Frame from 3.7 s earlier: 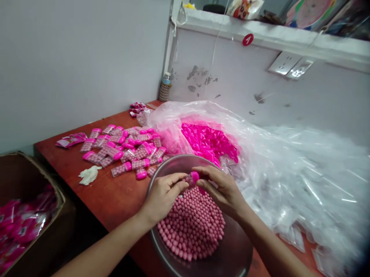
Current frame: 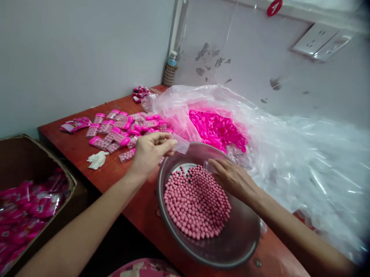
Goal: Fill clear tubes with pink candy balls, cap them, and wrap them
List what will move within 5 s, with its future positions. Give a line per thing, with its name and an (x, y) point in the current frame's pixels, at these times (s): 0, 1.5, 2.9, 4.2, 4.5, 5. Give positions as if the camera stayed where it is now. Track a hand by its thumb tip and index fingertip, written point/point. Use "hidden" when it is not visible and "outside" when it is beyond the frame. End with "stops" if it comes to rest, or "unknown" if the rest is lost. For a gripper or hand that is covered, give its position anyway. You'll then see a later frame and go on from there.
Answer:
clear plastic tube: (179, 144) (205, 172) (202, 169) (196, 171) (195, 174) (196, 174)
left hand: (180, 142)/(176, 139) (209, 178)/(214, 174) (204, 167)/(205, 158) (200, 170)/(208, 169) (199, 166)/(206, 159) (201, 170)/(208, 169)
right hand: (212, 169)/(206, 161) (210, 183)/(207, 176) (238, 151)/(233, 145) (210, 175)/(205, 161) (228, 173)/(218, 162) (227, 158)/(214, 162)

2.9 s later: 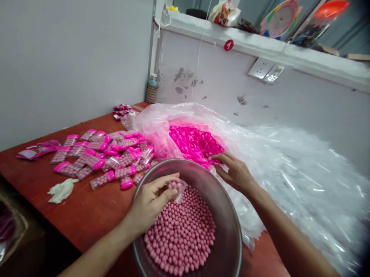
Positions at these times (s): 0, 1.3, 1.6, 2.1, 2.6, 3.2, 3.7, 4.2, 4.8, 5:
clear plastic tube: (177, 190) (170, 194) (169, 197) (169, 198) (171, 195) (141, 133) hidden hidden hidden hidden
pink plastic cap: hidden (178, 189) (180, 186) (183, 190) (179, 192) (146, 126) hidden hidden hidden hidden
clear plastic tube: hidden hidden hidden hidden hidden (175, 195) (175, 187) (167, 191) (154, 197) (161, 191)
metal bowl of pink candy balls: (186, 223) (186, 223) (186, 223) (186, 223) (186, 223) (186, 223) (184, 232) (188, 226) (182, 226) (184, 225)
left hand: (177, 188)/(180, 178) (174, 192)/(182, 190) (172, 189)/(179, 179) (174, 193)/(182, 190) (173, 193)/(179, 200) (147, 137)/(149, 129) (149, 197)/(142, 170) (138, 214)/(139, 179) (137, 193)/(143, 168) (156, 193)/(161, 173)
right hand: (215, 165)/(209, 159) (184, 197)/(177, 182) (199, 194)/(191, 182) (196, 178)/(188, 182) (179, 188)/(183, 191) (175, 182)/(182, 185) (176, 191)/(177, 182) (165, 187)/(162, 187) (153, 209)/(148, 195) (164, 199)/(160, 185)

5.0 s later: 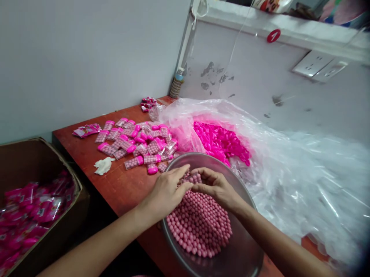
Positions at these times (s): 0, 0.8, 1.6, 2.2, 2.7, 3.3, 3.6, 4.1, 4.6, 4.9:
clear plastic tube: (192, 179) (209, 186) (205, 185) (199, 176) (205, 189) (199, 182) (202, 181) (205, 185) stops
pink plastic cap: hidden hidden hidden hidden hidden hidden hidden (220, 184) (220, 191) (228, 195)
left hand: (188, 180)/(193, 164) (210, 192)/(214, 180) (206, 193)/(211, 182) (205, 180)/(203, 173) (209, 193)/(206, 182) (203, 178)/(202, 173) (204, 175)/(203, 172) (210, 190)/(211, 179) (205, 188)/(211, 183) (204, 186)/(212, 180)
right hand: (195, 187)/(190, 174) (214, 195)/(214, 186) (209, 197)/(211, 194) (221, 193)/(218, 186) (328, 238)/(319, 234) (228, 158)/(230, 159) (236, 161)/(235, 161) (224, 187)/(221, 174) (222, 196)/(208, 183) (228, 199)/(216, 192)

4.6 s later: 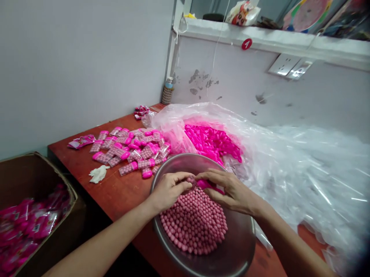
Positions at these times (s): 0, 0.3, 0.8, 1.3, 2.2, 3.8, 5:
pink plastic cap: (206, 185) (214, 188) (199, 180) (192, 181) (194, 181) hidden hidden
right hand: (208, 189)/(194, 179) (214, 192)/(203, 187) (201, 185)/(194, 173) (199, 186)/(187, 172) (195, 178)/(190, 177) (340, 250)/(341, 242) (221, 174)/(220, 164)

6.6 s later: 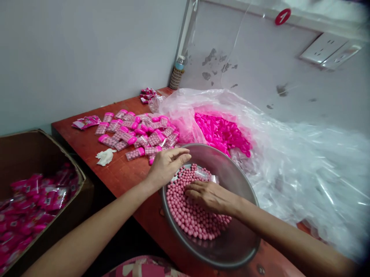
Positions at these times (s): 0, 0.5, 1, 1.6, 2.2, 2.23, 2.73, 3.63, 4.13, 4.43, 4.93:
clear plastic tube: hidden hidden hidden (180, 179) (205, 166) (205, 166) (200, 157) (201, 163) (195, 156) (200, 162) (199, 163)
left hand: (189, 155)/(192, 152) (189, 155)/(191, 154) (188, 155)/(191, 154) (185, 155)/(189, 152) (208, 173)/(212, 164) (209, 173)/(212, 165) (209, 168)/(205, 160) (207, 172)/(205, 165) (203, 161)/(202, 159) stops
right hand: (194, 198)/(184, 197) (201, 180)/(190, 175) (194, 167)/(189, 165) (178, 187)/(176, 174) (204, 176)/(203, 165) (205, 176)/(204, 165) (190, 168)/(188, 170) (211, 157)/(206, 154) (211, 160)/(208, 162) (243, 143)/(239, 145) (236, 146)/(233, 147)

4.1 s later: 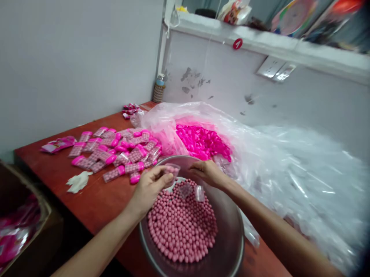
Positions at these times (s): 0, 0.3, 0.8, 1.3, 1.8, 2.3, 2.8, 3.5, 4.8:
clear plastic tube: (171, 172) (176, 177) (176, 178) (178, 181) (178, 179) (176, 181) (181, 185) (178, 187) (178, 189)
pink plastic cap: hidden hidden hidden hidden (212, 147) (186, 165) (184, 166) (185, 185) (188, 185)
left hand: (177, 175)/(178, 173) (179, 177)/(180, 175) (179, 178)/(180, 174) (182, 181)/(182, 178) (180, 179)/(183, 175) (179, 181)/(182, 177) (183, 187)/(189, 182) (181, 186)/(188, 186) (182, 188)/(190, 179)
right hand: (191, 171)/(189, 173) (220, 150)/(218, 153) (216, 153)/(214, 154) (201, 157)/(200, 149) (214, 149)/(208, 142) (191, 169)/(187, 158) (185, 165)/(185, 162) (188, 188)/(177, 174) (196, 179)/(187, 176)

